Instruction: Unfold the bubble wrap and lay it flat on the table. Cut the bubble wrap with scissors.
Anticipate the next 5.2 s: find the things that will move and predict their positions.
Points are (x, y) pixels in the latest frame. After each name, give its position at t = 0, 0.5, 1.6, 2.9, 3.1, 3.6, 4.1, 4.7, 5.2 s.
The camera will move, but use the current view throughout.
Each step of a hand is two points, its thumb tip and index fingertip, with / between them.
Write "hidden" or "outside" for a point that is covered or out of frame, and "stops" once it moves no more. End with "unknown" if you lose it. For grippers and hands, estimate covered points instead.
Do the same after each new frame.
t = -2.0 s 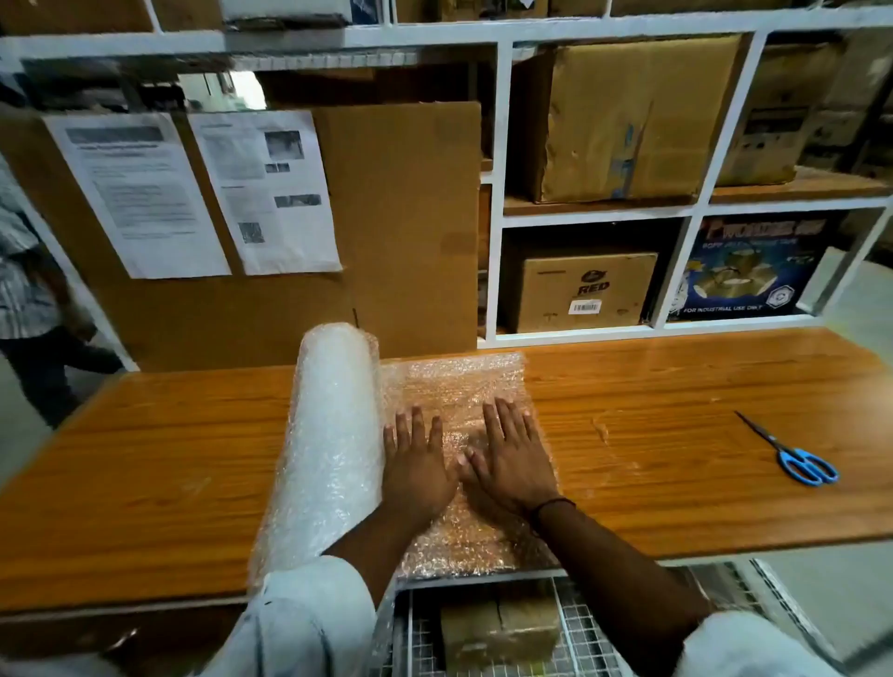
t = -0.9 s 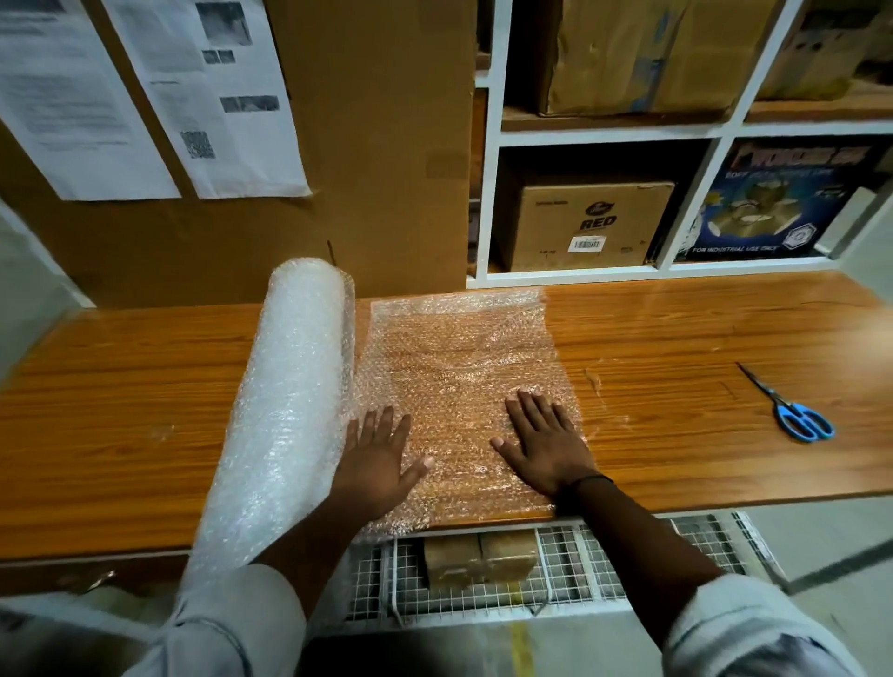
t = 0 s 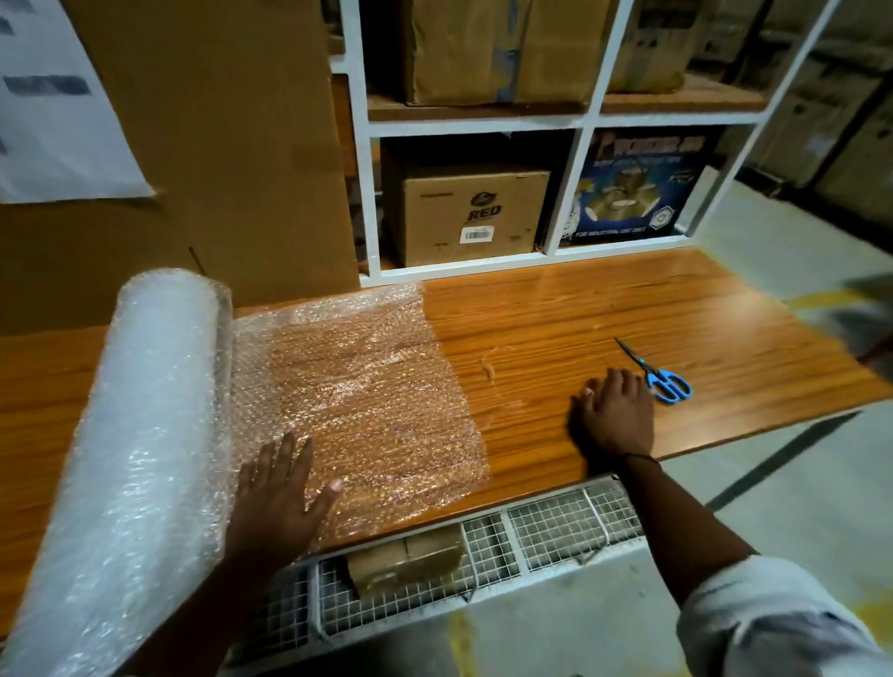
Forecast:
blue-handled scissors: (653, 374) (647, 372) (578, 418) (394, 610) (387, 610) (372, 589) (373, 585) (371, 567) (366, 556)
left hand: (334, 483)/(310, 437) (336, 481)/(311, 436) (556, 456)/(526, 402) (353, 536)/(354, 525) (348, 535)/(350, 525) (354, 537)/(355, 527) (354, 543)/(357, 532) (351, 547)/(359, 532) (348, 548)/(359, 533)
right hand: (592, 393)/(613, 383) (650, 407)/(667, 407) (579, 439)/(596, 420) (400, 599)/(380, 621) (392, 598)/(375, 621) (364, 588)/(360, 614) (366, 589)/(361, 604) (363, 569)/(360, 593) (359, 554)/(367, 600)

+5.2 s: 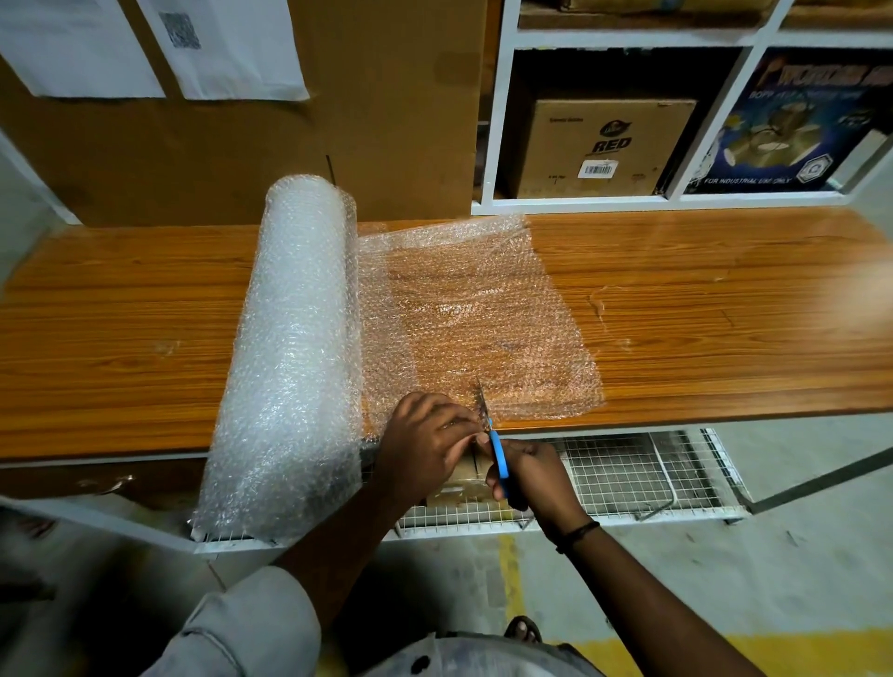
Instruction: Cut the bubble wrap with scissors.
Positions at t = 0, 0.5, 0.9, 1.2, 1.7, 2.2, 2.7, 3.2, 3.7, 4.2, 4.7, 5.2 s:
blue-handled scissors: (494, 436) (492, 427) (491, 420) (490, 414) (493, 412) (485, 396) (483, 388) (478, 386) (473, 373) (468, 360) (467, 366) (475, 347)
left hand: (466, 434)/(475, 424) (465, 435)/(471, 425) (466, 436)/(471, 430) (467, 435)/(471, 429) (457, 371)/(449, 353) (462, 371)/(443, 335) (464, 379)/(442, 337) (452, 382)/(451, 367) (449, 384)/(455, 371) (445, 381)/(451, 365) (436, 340)/(439, 335) (439, 330)/(439, 327)
right hand: (480, 437)/(486, 474) (481, 428)/(485, 463) (482, 425)/(486, 459) (481, 423)/(485, 456) (484, 422)/(477, 437) (477, 408)/(477, 432) (470, 393)/(475, 418) (463, 386)/(469, 415) (463, 381)/(468, 401) (455, 363)/(461, 384) (456, 369)/(457, 388) (459, 345)/(461, 383)

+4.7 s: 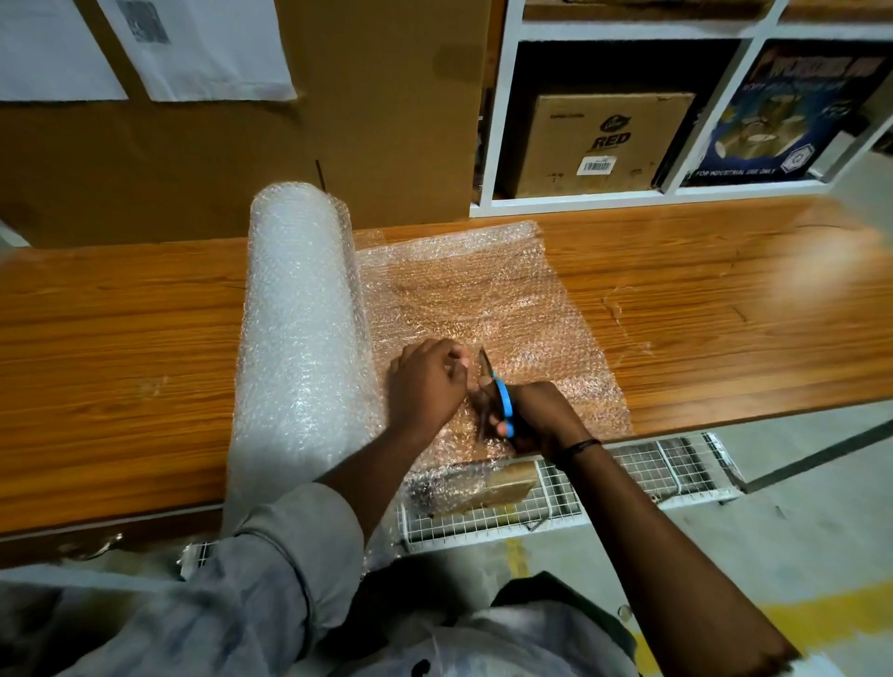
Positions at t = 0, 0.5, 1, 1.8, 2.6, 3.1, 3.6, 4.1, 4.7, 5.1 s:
blue-handled scissors: (500, 387) (503, 365) (498, 356) (486, 342) (484, 336) (487, 355) (485, 346) (478, 337) (476, 328) (475, 330)
left hand: (458, 359)/(461, 353) (458, 346)/(457, 343) (461, 345)/(461, 343) (451, 352)/(458, 340) (447, 337)/(447, 330) (448, 338)/(441, 314) (444, 334)/(439, 315) (446, 328)/(445, 320) stops
right hand: (487, 391)/(491, 412) (489, 365)/(491, 405) (482, 359)/(489, 395) (472, 349)/(479, 374) (477, 347)/(483, 371) (472, 360)/(481, 385) (470, 350)/(478, 380) (468, 342)/(474, 369) (464, 330)/(468, 355) (463, 333)/(470, 355)

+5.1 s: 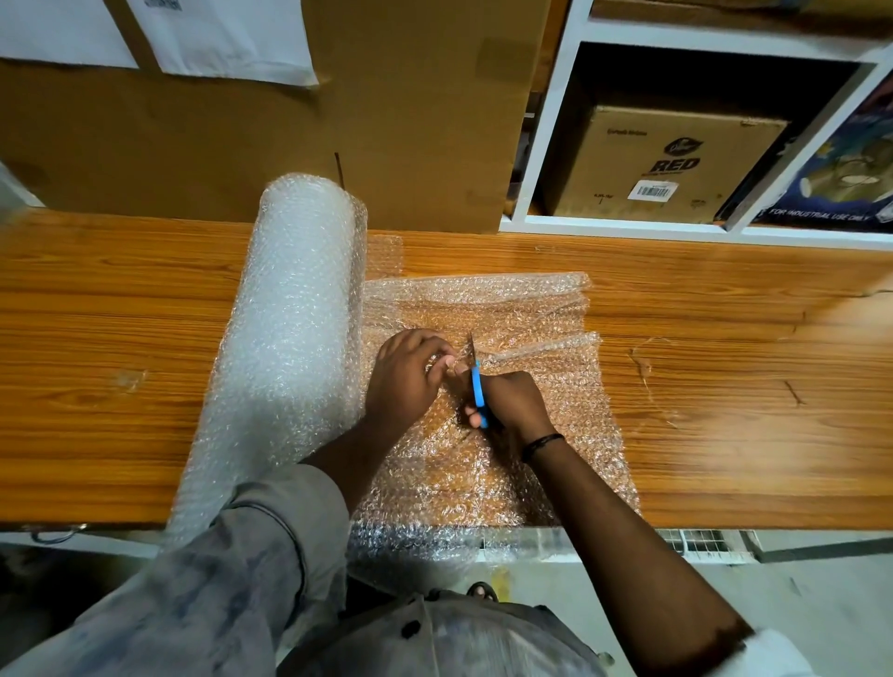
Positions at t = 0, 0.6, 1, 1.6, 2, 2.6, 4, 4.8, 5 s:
blue-handled scissors: (476, 374) (476, 367) (476, 368) (477, 368) (479, 358) (475, 362) (474, 329) (479, 316) (475, 305)
bubble wrap sheet: (550, 395) (550, 391) (547, 382) (550, 384) (549, 383) (550, 382) (548, 382) (543, 379) (541, 378)
left hand: (441, 357)/(446, 352) (442, 337)/(443, 329) (449, 316)/(456, 298) (451, 321)/(446, 285) (451, 333)/(440, 298) (452, 341)/(440, 302) (459, 354)/(445, 315) stops
right hand: (462, 376)/(467, 400) (470, 374)/(472, 395) (469, 374)/(473, 399) (475, 380)/(474, 401) (462, 358)/(458, 384) (458, 363)/(466, 391) (450, 323)/(462, 354) (451, 315)/(470, 339) (450, 299)/(464, 331)

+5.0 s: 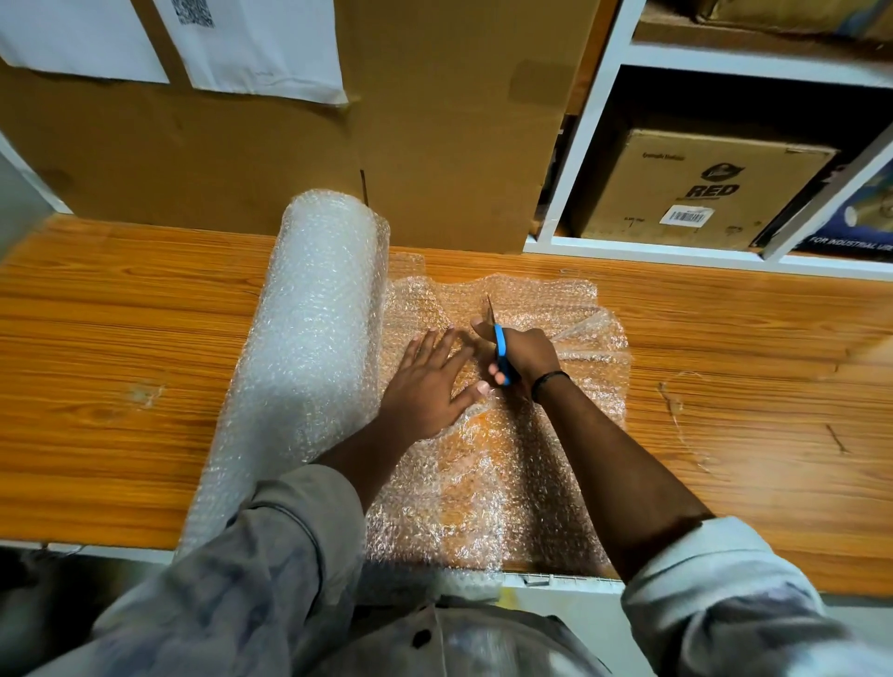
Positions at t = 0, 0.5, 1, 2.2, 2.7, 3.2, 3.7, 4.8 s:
blue-handled scissors: (498, 332) (500, 329) (505, 329) (498, 296) (509, 300) (495, 288) (507, 282) (592, 376)
bubble wrap sheet: (565, 412) (562, 405) (562, 403) (548, 387) (552, 393) stops
left hand: (481, 383)/(469, 341) (474, 372)/(470, 336) (464, 327)/(469, 298) (449, 313)/(457, 307) (446, 330)/(464, 297) (443, 321)/(449, 297) (439, 321)/(452, 298) (536, 419)/(543, 381)
right hand: (473, 326)/(485, 358) (480, 329)/(497, 354) (479, 329)/(495, 355) (463, 308)/(485, 334) (477, 306)/(489, 335) (462, 293)/(477, 325) (475, 296)/(494, 321) (573, 387)/(582, 387)

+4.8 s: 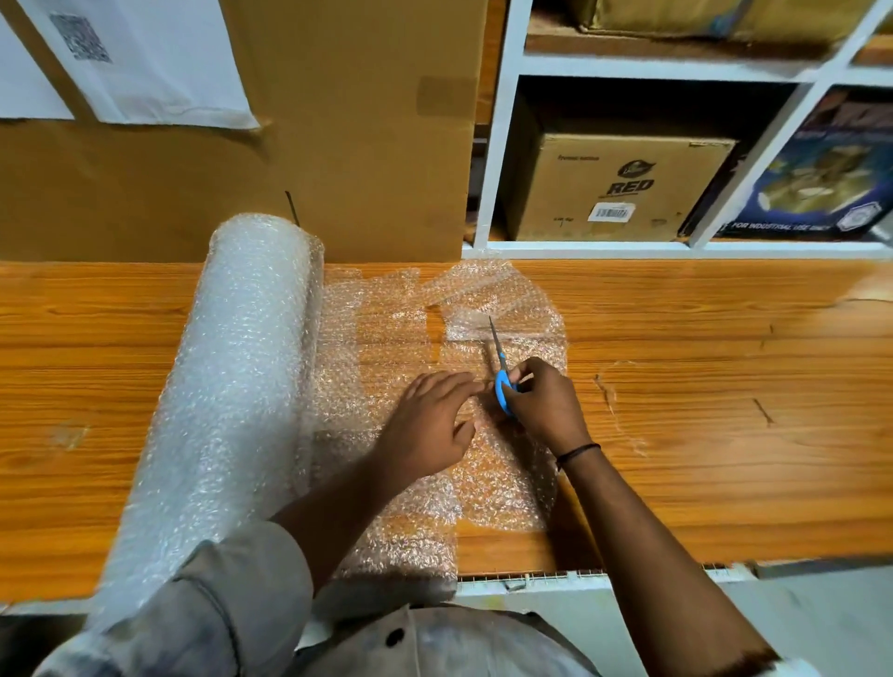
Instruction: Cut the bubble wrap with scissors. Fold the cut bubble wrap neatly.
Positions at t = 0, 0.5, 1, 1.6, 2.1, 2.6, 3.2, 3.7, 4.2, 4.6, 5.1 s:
blue-handled scissors: (502, 374) (614, 393) (664, 431) stops
bubble wrap sheet: (502, 391) (502, 391) (502, 391) (509, 398) (501, 385) (497, 372) (497, 373) (502, 374) (507, 391) (502, 376) (499, 372)
left hand: (473, 422)/(478, 383) (520, 460)/(518, 406) (519, 457)/(527, 414) (505, 468)/(512, 444) (496, 497)/(503, 468) (488, 415)/(491, 385) (500, 462)/(488, 412) (504, 491)/(502, 470) (526, 433)/(521, 440) (512, 387)/(510, 354) (513, 431)/(500, 385)
right hand: (507, 386)/(515, 385) (601, 404)/(610, 407) (584, 429)/(591, 435) (525, 527)/(519, 516) (532, 516)/(537, 465) (554, 414)/(548, 386) (527, 470)/(522, 440) (541, 504)/(537, 462) (566, 462)/(570, 458) (531, 380)/(536, 374) (515, 424)/(516, 387)

